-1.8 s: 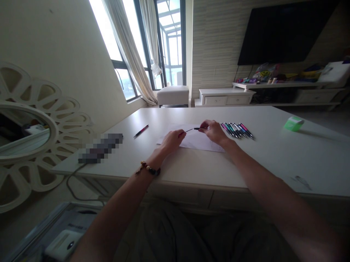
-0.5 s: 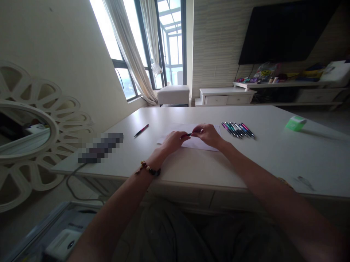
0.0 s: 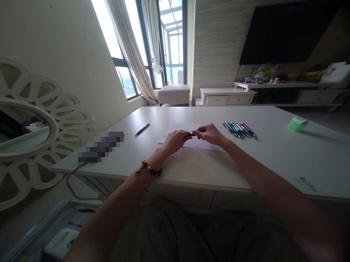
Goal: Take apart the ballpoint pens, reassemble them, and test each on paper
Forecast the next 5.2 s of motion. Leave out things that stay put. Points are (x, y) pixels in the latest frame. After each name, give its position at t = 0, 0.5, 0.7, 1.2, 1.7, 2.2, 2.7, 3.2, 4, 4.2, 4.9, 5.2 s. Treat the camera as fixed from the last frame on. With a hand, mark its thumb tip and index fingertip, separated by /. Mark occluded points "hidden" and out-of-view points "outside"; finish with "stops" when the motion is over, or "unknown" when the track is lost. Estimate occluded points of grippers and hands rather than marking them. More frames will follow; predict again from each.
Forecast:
pink and black ballpoint pen: (192, 135) (190, 131) (191, 130) (192, 130) (191, 129) (191, 129) (191, 130) (191, 130) (208, 122) (232, 117) (232, 121) (228, 122)
white sheet of paper: (195, 143) (195, 143) (195, 143) (195, 143) (195, 143) (195, 143) (195, 143) (195, 143) (195, 143) (198, 135) (202, 150) (201, 151)
left hand: (192, 137)/(192, 137) (191, 134)/(190, 135) (190, 133)/(189, 135) (191, 133)/(190, 134) (190, 133)/(189, 134) (190, 133)/(189, 134) (191, 133)/(190, 133) (191, 133)/(190, 133) (190, 131)/(190, 127) (189, 138)/(189, 135) (193, 145)/(194, 141) (193, 145)/(194, 140)
right hand: (193, 132)/(195, 137) (193, 129)/(196, 134) (194, 127)/(197, 134) (196, 124)/(201, 136) (196, 123)/(202, 134) (195, 123)/(201, 133) (196, 124)/(202, 134) (195, 125)/(199, 134) (207, 124)/(208, 128) (221, 119)/(217, 123) (219, 128)/(216, 129) (219, 129)/(216, 132)

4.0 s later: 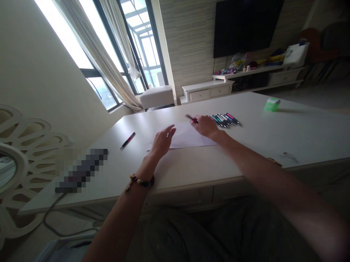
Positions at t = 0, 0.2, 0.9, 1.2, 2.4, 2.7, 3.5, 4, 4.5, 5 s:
pink and black ballpoint pen: (193, 119) (215, 110) (215, 114) (212, 115) (220, 115) (215, 116) (216, 116) (211, 116) (211, 117) (209, 120)
white sheet of paper: (184, 137) (184, 135) (192, 149) (192, 150) (192, 150) (192, 150) (192, 150) (190, 146) (189, 143) (186, 141)
left hand: (177, 132)/(176, 128) (177, 139)/(178, 136) (183, 145)/(183, 141) (183, 145)/(183, 140) (182, 145)/(182, 141) (183, 146)/(183, 141) (182, 145)/(183, 142) (180, 142)/(182, 139) (178, 141)/(181, 139) (182, 145)/(179, 137)
right hand: (193, 121)/(194, 125) (205, 114)/(202, 119) (205, 123)/(203, 125) (205, 124)/(203, 128) (209, 115)/(206, 118) (205, 123)/(202, 126) (206, 122)/(203, 124) (209, 121)/(208, 110) (210, 122)/(207, 115) (207, 123)/(208, 117)

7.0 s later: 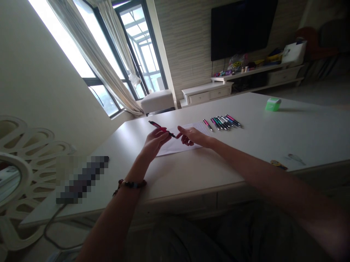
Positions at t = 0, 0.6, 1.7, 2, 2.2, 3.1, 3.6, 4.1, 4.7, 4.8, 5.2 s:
pink and black ballpoint pen: (162, 130) (176, 136) (176, 135) (172, 136) (172, 137) (172, 138) (174, 138) (174, 137) (171, 140) (170, 138) (169, 136)
black pen grip section: hidden hidden hidden hidden hidden hidden hidden hidden (178, 134) (179, 132) (191, 120)
left hand: (168, 134)/(166, 130) (176, 138)/(176, 137) (176, 137)/(177, 142) (171, 138)/(173, 137) (171, 138)/(174, 138) (173, 139)/(174, 138) (173, 141)/(175, 140) (173, 139)/(175, 139) (175, 140)/(177, 143) (174, 139)/(177, 140) (173, 136)/(174, 141)
right hand: (179, 127)/(178, 140) (182, 125)/(188, 134) (182, 125)/(188, 132) (178, 129)/(182, 135) (178, 133)/(181, 138) (178, 135)/(180, 136) (178, 133)/(180, 136) (179, 133)/(180, 130) (180, 133)/(181, 130) (180, 131)/(181, 127) (192, 117)/(191, 117)

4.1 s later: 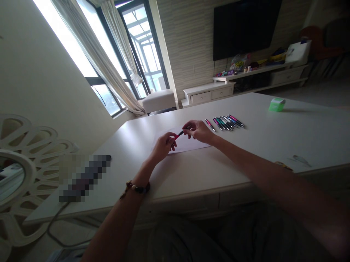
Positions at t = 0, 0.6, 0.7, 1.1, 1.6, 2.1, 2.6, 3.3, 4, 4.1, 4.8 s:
pink and black ballpoint pen: (177, 137) (174, 140) (173, 138) (172, 136) (175, 139) (167, 140) (175, 140) (169, 145) (169, 145) (169, 145) (170, 138)
black pen grip section: hidden (181, 134) (181, 132) (193, 120) (178, 143) stops
thin pen ink refill: hidden hidden hidden (178, 130) (181, 134) (173, 133) (180, 134) (195, 142) (195, 142) (195, 142) (190, 145)
left hand: (175, 139)/(177, 139) (177, 140)/(179, 142) (177, 139)/(179, 140) (175, 136)/(176, 141) (178, 139)/(178, 144) (171, 139)/(172, 144) (180, 138)/(181, 143) (170, 140)/(168, 134) (136, 134)/(139, 136) (158, 133)/(156, 136) (171, 139)/(168, 140)
right hand: (181, 132)/(182, 130) (182, 133)/(183, 130) (183, 130)/(184, 127) (194, 117)/(193, 117) (182, 134)/(184, 135) (189, 136)/(196, 139) (180, 126)/(181, 132) (192, 127)/(195, 131) (214, 110)/(217, 114) (202, 119)/(203, 122) (192, 145)/(196, 144)

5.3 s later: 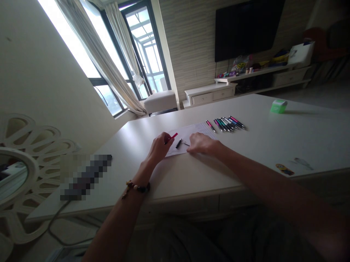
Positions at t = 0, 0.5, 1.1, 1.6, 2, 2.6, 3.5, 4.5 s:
thin pen ink refill: (188, 145) (191, 121) (186, 129) (186, 128) (182, 134) (176, 130) (175, 136) (178, 138)
left hand: (174, 140)/(171, 140) (176, 140)/(174, 140) (176, 140)/(175, 140) (179, 141)/(177, 139) (178, 141)/(180, 142) (173, 135)/(176, 139) (171, 139)/(174, 143) (174, 141)/(177, 145)
right hand: (188, 153)/(191, 147) (190, 121)/(189, 124) (183, 126)/(183, 130) (180, 130)/(184, 139) (180, 132)/(184, 142) (183, 139)/(184, 138) (185, 135)/(185, 137) (180, 138)/(179, 135)

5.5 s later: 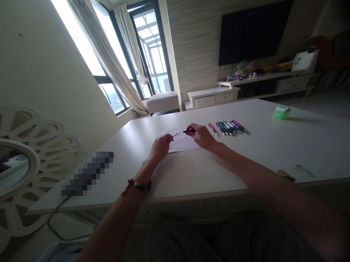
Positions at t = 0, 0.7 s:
pink and black ballpoint pen: (171, 138) (178, 141)
black pen grip section: (189, 131) (181, 141)
left hand: (171, 138)/(174, 142) (178, 143)/(179, 145)
right hand: (187, 133)/(186, 132) (179, 143)/(181, 141)

